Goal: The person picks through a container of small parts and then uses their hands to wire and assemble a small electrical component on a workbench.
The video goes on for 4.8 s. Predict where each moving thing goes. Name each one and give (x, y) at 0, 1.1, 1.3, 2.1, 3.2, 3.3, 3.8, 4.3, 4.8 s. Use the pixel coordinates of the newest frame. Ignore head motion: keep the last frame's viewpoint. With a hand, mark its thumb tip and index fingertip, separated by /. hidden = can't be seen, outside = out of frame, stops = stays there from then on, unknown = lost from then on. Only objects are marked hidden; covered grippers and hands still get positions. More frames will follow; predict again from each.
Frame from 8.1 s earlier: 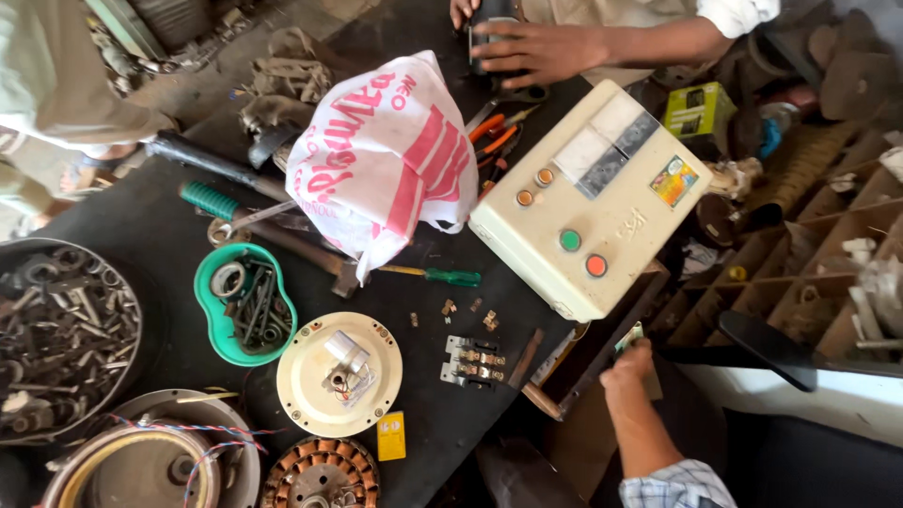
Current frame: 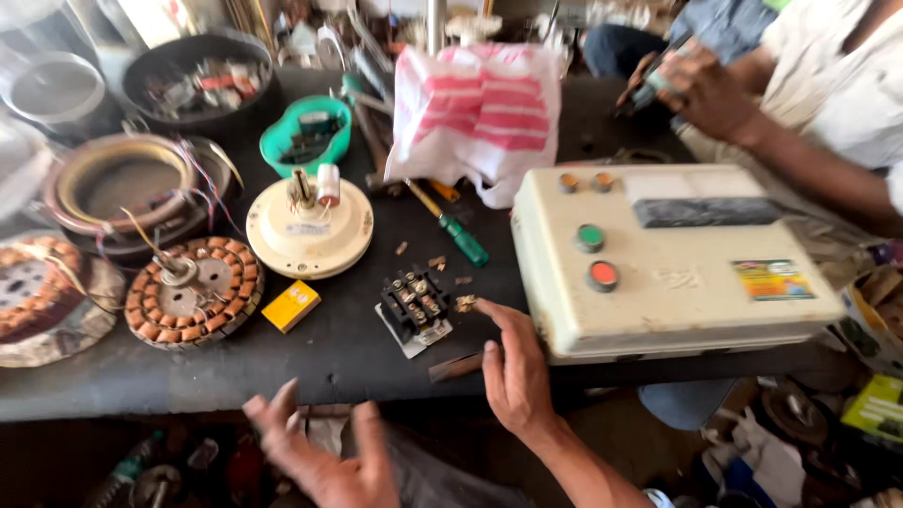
black contactor block with metal base: (415, 310) (404, 338) (375, 342) (340, 350) stops
rusty flat metal file: (456, 367) (456, 367) (456, 367) hidden (467, 396) (467, 395) (458, 389) (448, 398) (451, 398)
left hand: (367, 407)/(251, 407) (408, 385)/(318, 304) (382, 382)/(285, 312) (442, 446)/(438, 410) (459, 486)/(459, 440) (459, 485)/(459, 441) (458, 486)/(458, 446) (442, 453)/(448, 425) (451, 452)/(454, 432)
right hand: (494, 342)/(486, 302) (468, 324)/(441, 299) (462, 325)/(442, 299) (465, 410)/(455, 395) (484, 426)/(467, 412) (488, 429)/(467, 412) (471, 412)/(462, 397) (473, 415)/(459, 398) (469, 408)/(463, 394)

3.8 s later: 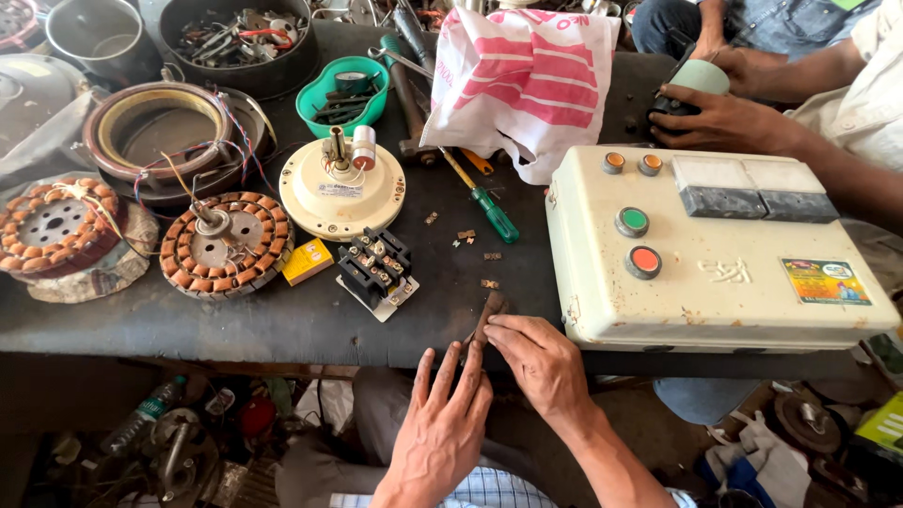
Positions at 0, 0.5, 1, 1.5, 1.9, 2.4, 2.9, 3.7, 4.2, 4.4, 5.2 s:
rusty flat metal file: (487, 317) (481, 317) (483, 320) (484, 319) (480, 320) (481, 320) (479, 322) (476, 324) (473, 325) (472, 323) (472, 331)
left hand: (476, 411)/(480, 374) (468, 372)/(478, 344) (476, 373)/(482, 353) (474, 380)/(481, 354) (474, 377)/(478, 359) (472, 381)/(478, 360) (470, 382)/(475, 361) (468, 383)/(473, 363) stops
right hand: (497, 343)/(490, 325) (499, 344)/(488, 325) (494, 338)/(491, 324) (490, 353)/(481, 335) (487, 337)/(488, 327) (482, 342)/(484, 331) (484, 349)/(486, 340) (479, 351)/(481, 340) (481, 345)/(484, 338) (479, 343)/(482, 333) (484, 331)/(488, 324)

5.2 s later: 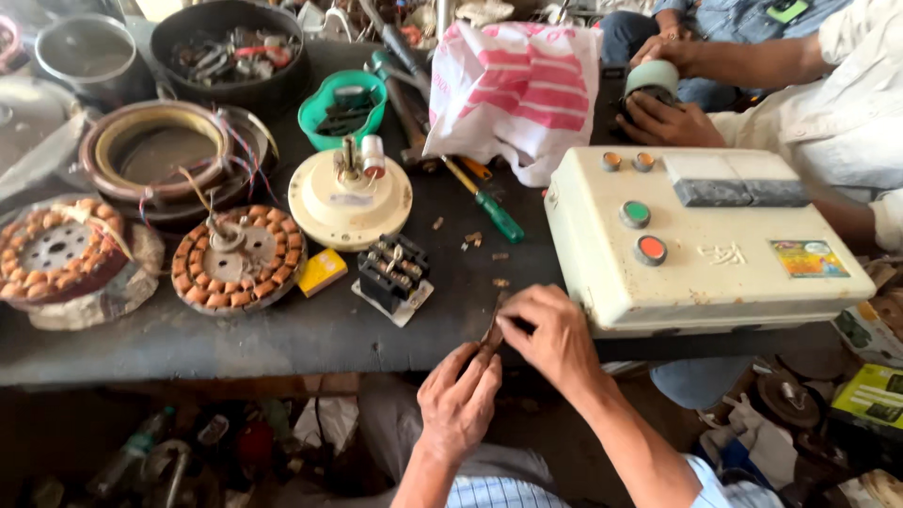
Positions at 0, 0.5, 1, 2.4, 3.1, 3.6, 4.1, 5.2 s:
left hand: (491, 375)/(493, 356) (491, 368)/(495, 347) (484, 362)/(491, 345) stops
right hand: (502, 323)/(506, 316) (499, 334)/(500, 323) (497, 337)/(500, 326) (500, 333)/(503, 324) (498, 343)/(500, 333) (501, 335)/(508, 328) stops

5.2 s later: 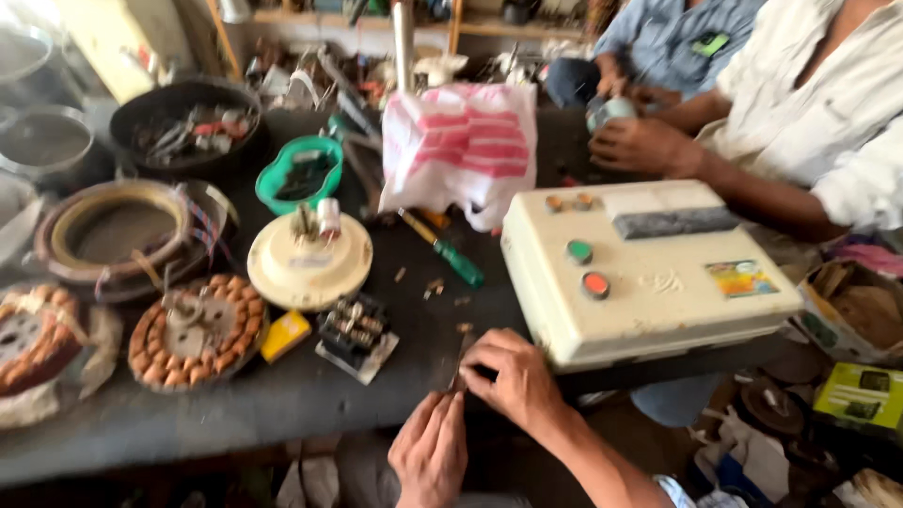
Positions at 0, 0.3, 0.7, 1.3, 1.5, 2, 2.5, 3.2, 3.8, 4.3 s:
rusty flat metal file: (460, 364) (465, 361) (465, 374) (463, 356) (459, 354) (452, 356) (446, 358) stops
left hand: (453, 403)/(456, 393) (456, 404)/(458, 393) (458, 403)/(456, 392) (452, 393)/(451, 376) (448, 396)/(449, 373) (454, 415)/(454, 398) (456, 431)/(452, 404) (459, 440)/(455, 410) (463, 438)/(458, 413) (463, 441)/(457, 420)
right hand: (465, 377)/(469, 369) (466, 391)/(466, 378) (471, 357)/(471, 349) (479, 353)/(470, 344) (479, 353)/(468, 343) (466, 373)/(453, 364) (458, 374)/(447, 358) (465, 380)/(445, 370) (450, 376)/(450, 366) (449, 369)/(449, 363)

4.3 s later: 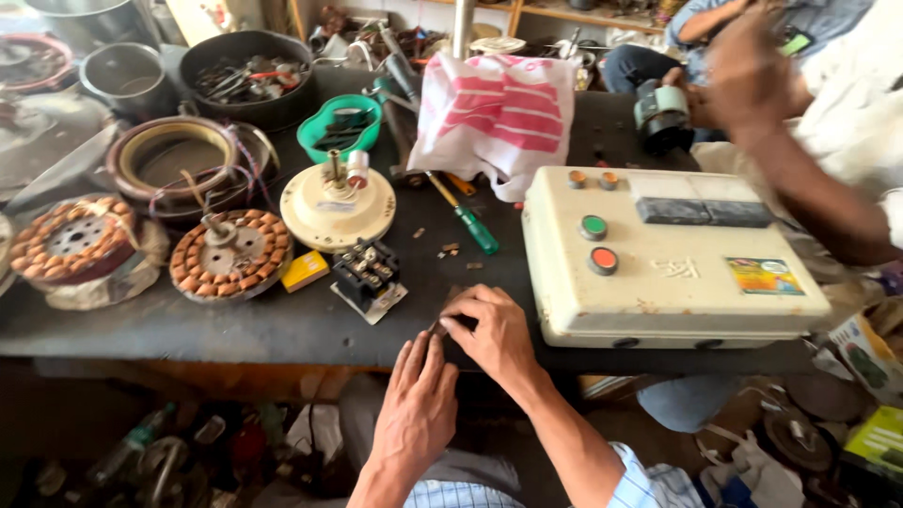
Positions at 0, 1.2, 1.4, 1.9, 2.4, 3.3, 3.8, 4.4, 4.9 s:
right hand: (445, 321)/(446, 315) (449, 327)/(452, 319) (444, 328)/(447, 323) (442, 326)/(444, 319) (441, 330)/(444, 322) (441, 325)/(443, 319) (438, 323)/(442, 316) (442, 316)/(446, 311) (447, 297)/(441, 288)

